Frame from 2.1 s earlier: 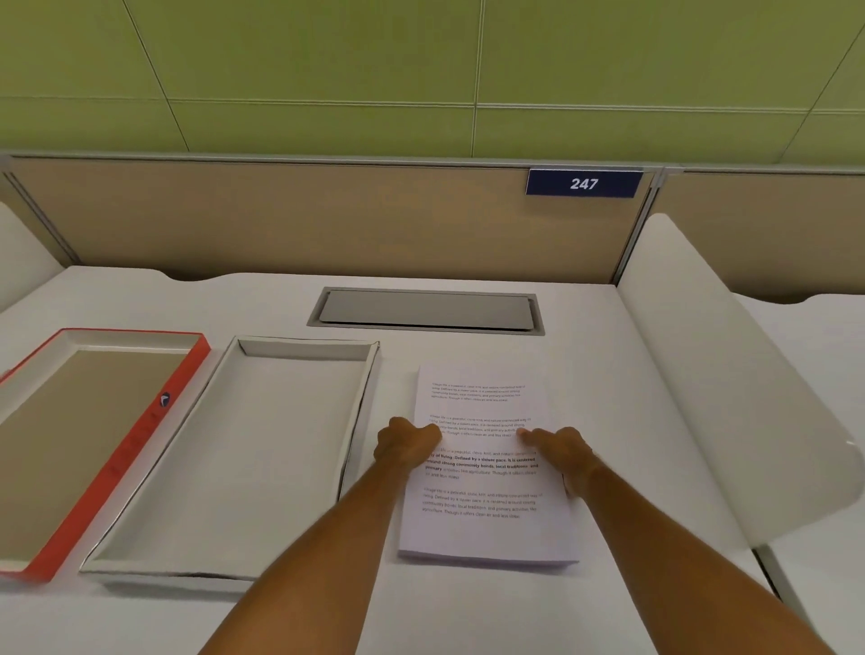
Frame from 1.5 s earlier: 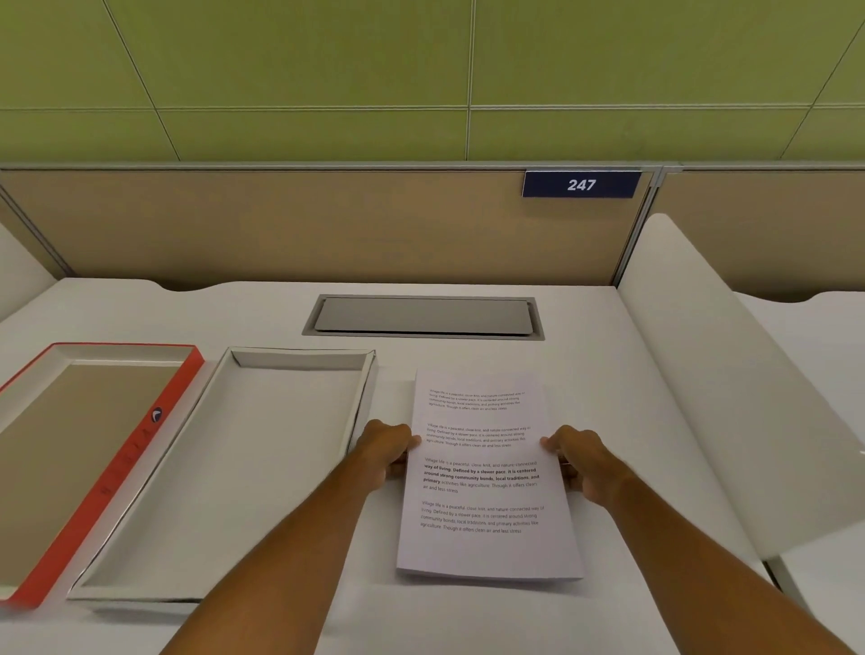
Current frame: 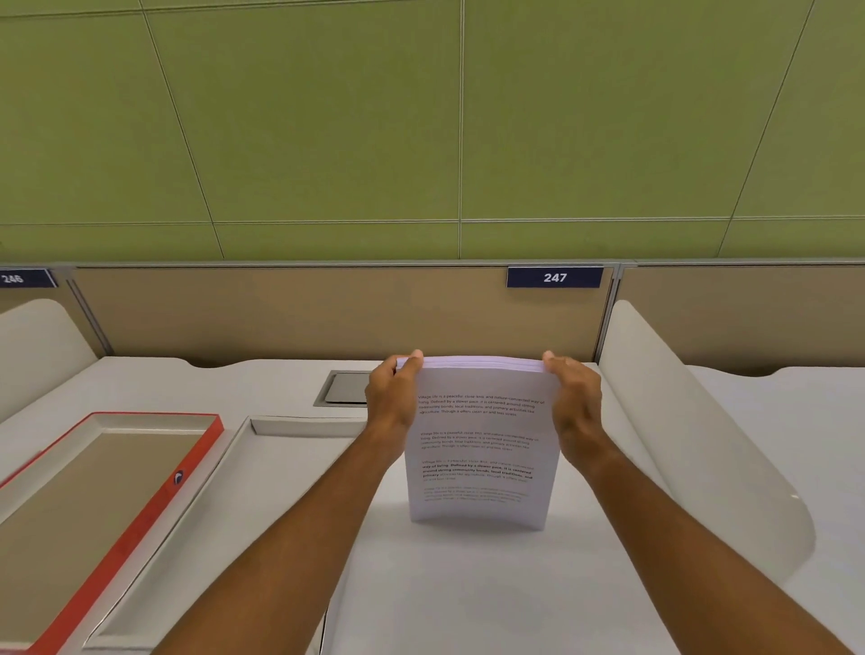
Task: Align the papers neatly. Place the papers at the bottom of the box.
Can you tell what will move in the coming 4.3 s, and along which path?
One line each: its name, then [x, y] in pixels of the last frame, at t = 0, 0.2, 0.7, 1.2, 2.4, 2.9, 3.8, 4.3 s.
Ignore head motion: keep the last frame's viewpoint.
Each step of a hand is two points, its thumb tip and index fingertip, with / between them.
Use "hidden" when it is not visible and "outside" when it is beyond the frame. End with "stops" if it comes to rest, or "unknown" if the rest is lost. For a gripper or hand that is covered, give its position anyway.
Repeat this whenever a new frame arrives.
stack of printed white papers: [480, 443] [481, 442] [481, 439] [480, 439] [362, 445] [277, 501] [271, 518] [261, 517]
left hand: [418, 353]/[422, 370] [416, 350]/[420, 370] [414, 411]/[414, 396] [414, 433]/[409, 418] [279, 432]/[278, 426] [219, 478]/[214, 474] [236, 484]/[235, 481] [234, 511]/[225, 488]
right hand: [550, 353]/[543, 383] [550, 353]/[539, 377] [544, 421]/[545, 412] [541, 445]/[541, 436] [424, 416]/[419, 422] [337, 477]/[342, 478] [321, 492]/[327, 489] [274, 533]/[310, 507]

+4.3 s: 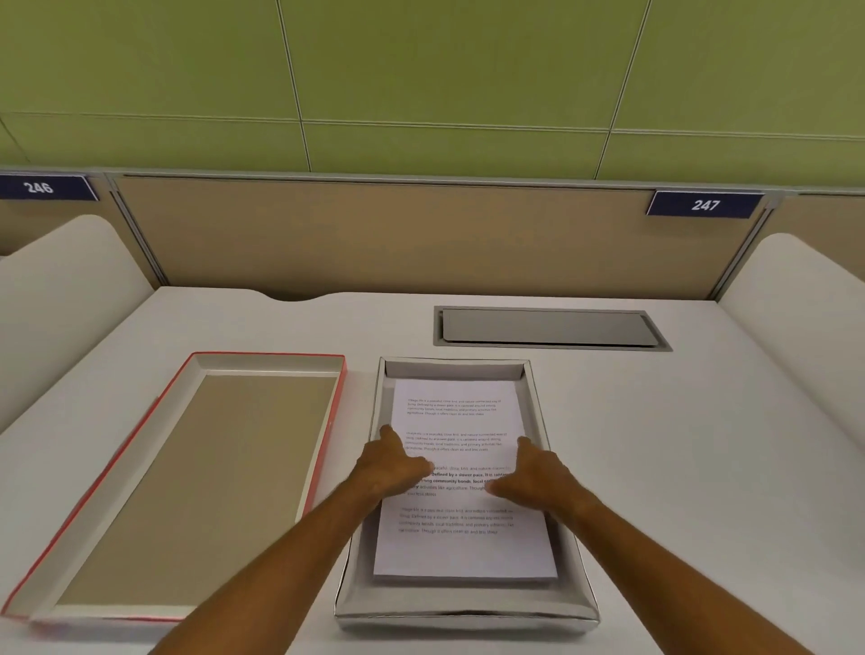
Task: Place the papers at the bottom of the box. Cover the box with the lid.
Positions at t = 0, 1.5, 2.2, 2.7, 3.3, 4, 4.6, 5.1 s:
red box lid with gold border: [214, 470] [214, 470] [214, 470] [214, 470] [214, 470] [224, 448] [308, 364] [409, 393]
left hand: [434, 465]/[402, 439] [371, 396]/[398, 443] [401, 409]/[403, 427] [415, 480]/[355, 412] [334, 500]/[287, 436] [256, 447]/[270, 449] [122, 330]/[159, 326] [270, 395]/[286, 406]
right hand: [486, 487]/[505, 458] [536, 406]/[512, 450] [511, 406]/[504, 443] [446, 490]/[482, 404] [366, 518]/[419, 414] [344, 461]/[403, 396] [385, 427]/[364, 438] [510, 422]/[492, 431]

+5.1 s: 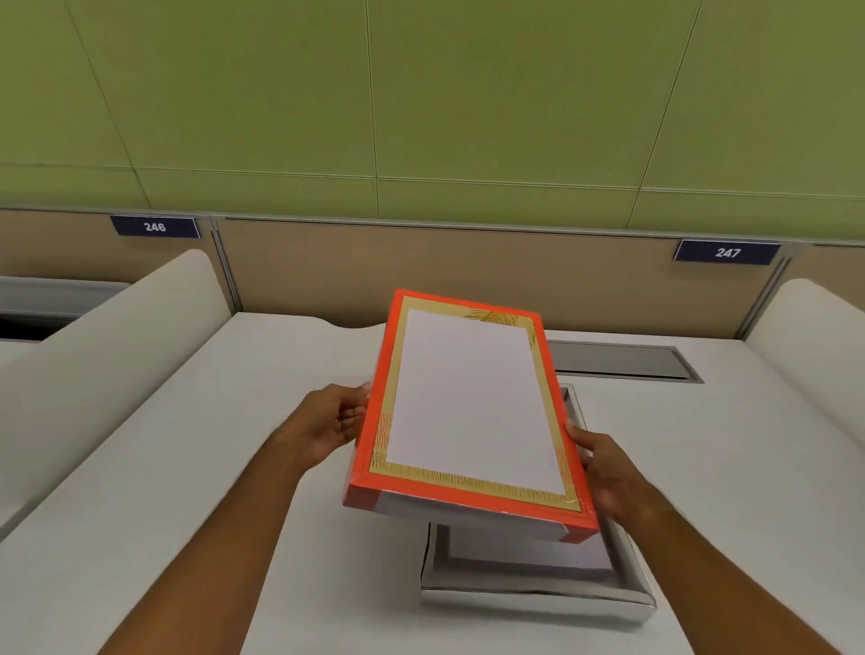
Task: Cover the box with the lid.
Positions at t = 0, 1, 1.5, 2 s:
red box lid with gold border: [472, 405] [521, 472] [520, 478] [517, 481]
left hand: [374, 393]/[383, 404] [434, 475]/[427, 488] [435, 469]/[427, 469] [434, 474]/[426, 475]
right hand: [569, 427]/[550, 437] [618, 485]/[617, 500] [609, 476]/[614, 479] [609, 482]/[612, 484]

